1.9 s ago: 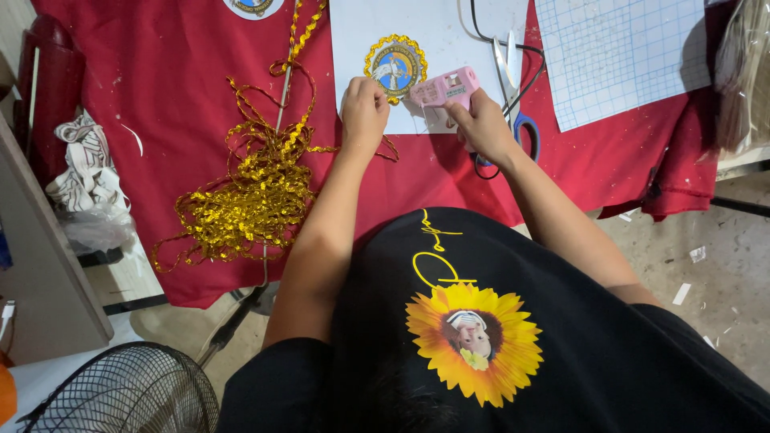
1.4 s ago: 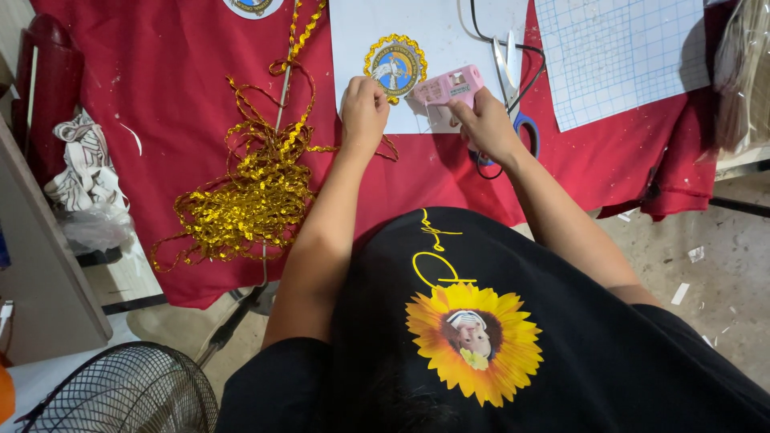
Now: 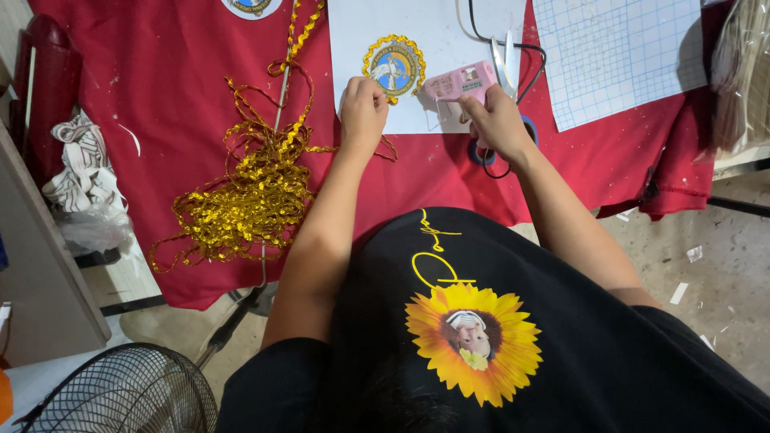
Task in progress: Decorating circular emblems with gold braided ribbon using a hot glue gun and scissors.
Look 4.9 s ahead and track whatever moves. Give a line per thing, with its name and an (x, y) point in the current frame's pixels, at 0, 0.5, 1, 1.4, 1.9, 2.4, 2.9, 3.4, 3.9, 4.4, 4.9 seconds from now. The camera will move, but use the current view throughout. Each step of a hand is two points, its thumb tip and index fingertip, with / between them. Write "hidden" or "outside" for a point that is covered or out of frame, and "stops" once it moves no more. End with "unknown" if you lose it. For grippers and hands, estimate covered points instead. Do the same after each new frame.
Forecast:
pink hot glue gun: (466, 83) (462, 84) (622, 80) (641, 92) stops
left hand: (379, 97)/(375, 96) (378, 95)/(374, 94) (382, 100)/(380, 97) (388, 101)/(385, 102) (402, 118)/(398, 114) (399, 125)/(404, 107) (403, 128)/(407, 105) (405, 128)/(407, 104) (405, 128)/(409, 103) stops
right hand: (464, 96)/(471, 112) (460, 100)/(471, 100) (623, 94)/(605, 94) (649, 97)/(642, 105) (409, 105)/(405, 125) (426, 109)/(429, 109) (428, 97)/(434, 95) (424, 95)/(433, 93) (423, 94)/(433, 92) (430, 98)/(434, 92) (425, 92)/(431, 89)

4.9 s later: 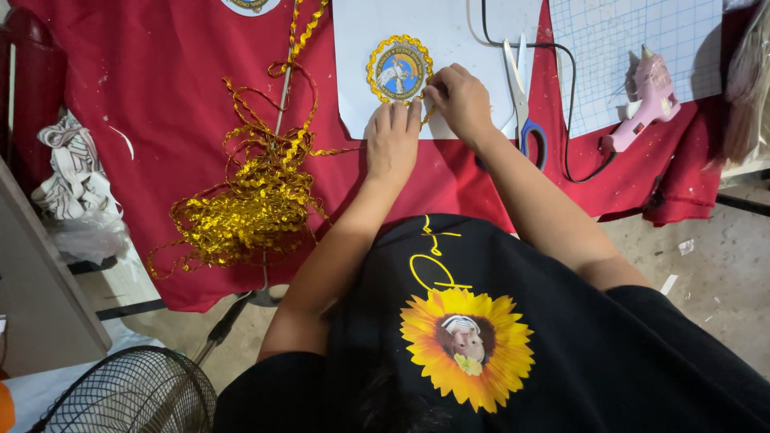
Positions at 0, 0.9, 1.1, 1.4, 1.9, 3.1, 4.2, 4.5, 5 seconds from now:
left hand: (410, 126)/(415, 98) (410, 126)/(413, 101) (408, 132)/(412, 106) (402, 141)/(402, 114) (401, 139)/(402, 113) (402, 137)/(401, 113) (396, 119)/(398, 105) stops
right hand: (427, 89)/(434, 85) (436, 108)/(431, 90) (431, 120)/(424, 102) (436, 130)/(425, 109) (436, 125)/(421, 99) (425, 134)/(410, 110) (608, 130)/(603, 132) (469, 138)/(472, 136) (469, 146)/(466, 141)

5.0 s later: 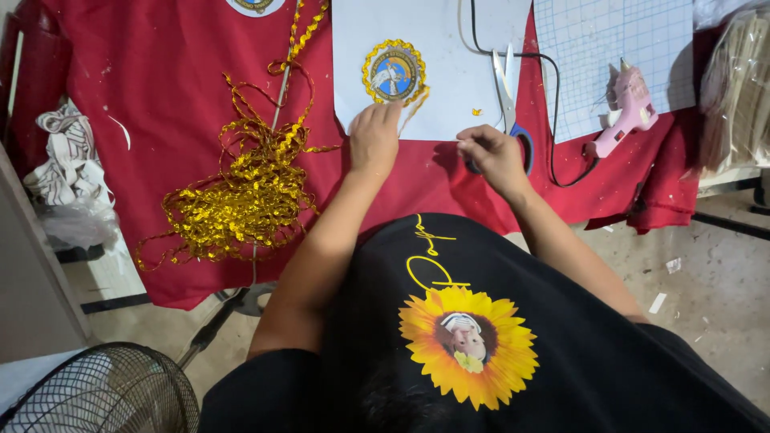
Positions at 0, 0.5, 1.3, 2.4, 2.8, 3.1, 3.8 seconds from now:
round eagle emblem with gold ribbon trim: (393, 73) (393, 73) (393, 73) (389, 68) (396, 63) (402, 48) (413, 32)
left hand: (394, 119)/(399, 103) (395, 119)/(385, 112) (377, 116)/(373, 111) (384, 77)/(361, 55) (375, 71)/(360, 57) (374, 58)/(349, 18) (402, 78)/(401, 78)
right hand: (464, 144)/(462, 139) (428, 125)/(429, 118) (578, 73)/(573, 78) (535, 101)/(527, 121) (471, 107)/(477, 109) (427, 82)/(436, 61) (443, 70)/(440, 76)

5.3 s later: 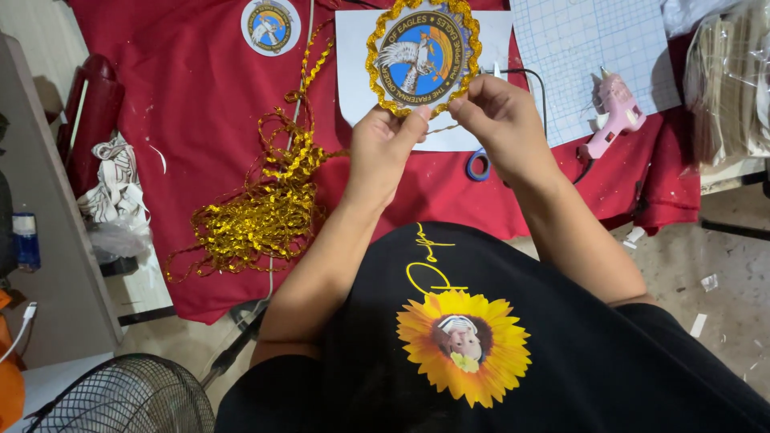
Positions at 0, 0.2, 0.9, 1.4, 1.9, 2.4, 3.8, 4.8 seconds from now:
round eagle emblem with gold ribbon trim: (422, 55) (425, 58) (422, 56) (429, 143) (432, 144) (433, 143) (366, 33) (371, 51)
blue-handled scissors: (480, 162) (480, 162) (480, 162) (497, 124) (507, 136) (509, 138) (446, 161) (451, 106)
left hand: (423, 111)/(424, 108) (432, 117)/(434, 112) (410, 107)/(413, 102) (410, 140)/(408, 134) (373, 167)/(418, 145) (399, 157)/(413, 132) (373, 107)/(366, 83) (393, 112)/(391, 81)
right hand: (455, 105)/(458, 104) (456, 103)/(457, 106) (461, 103)/(459, 110) (494, 152)/(514, 140) (498, 170)/(528, 153) (500, 173)/(525, 150) (427, 209)/(444, 171) (444, 172)/(485, 117)

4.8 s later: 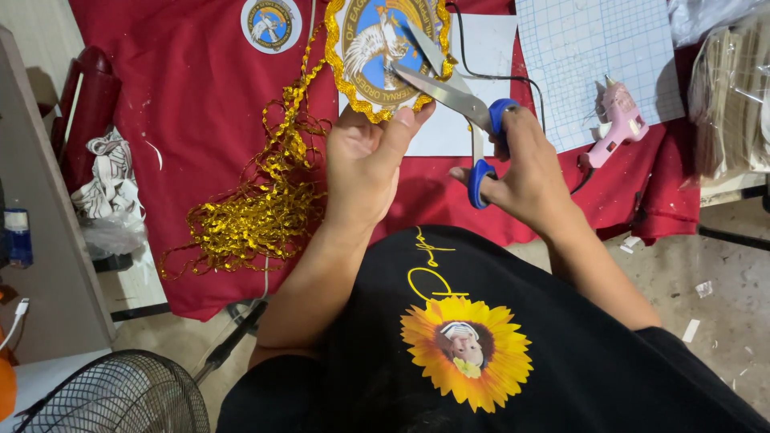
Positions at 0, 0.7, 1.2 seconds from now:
right hand: (454, 174)/(498, 120) (469, 186)/(509, 134) (485, 175)/(513, 123)

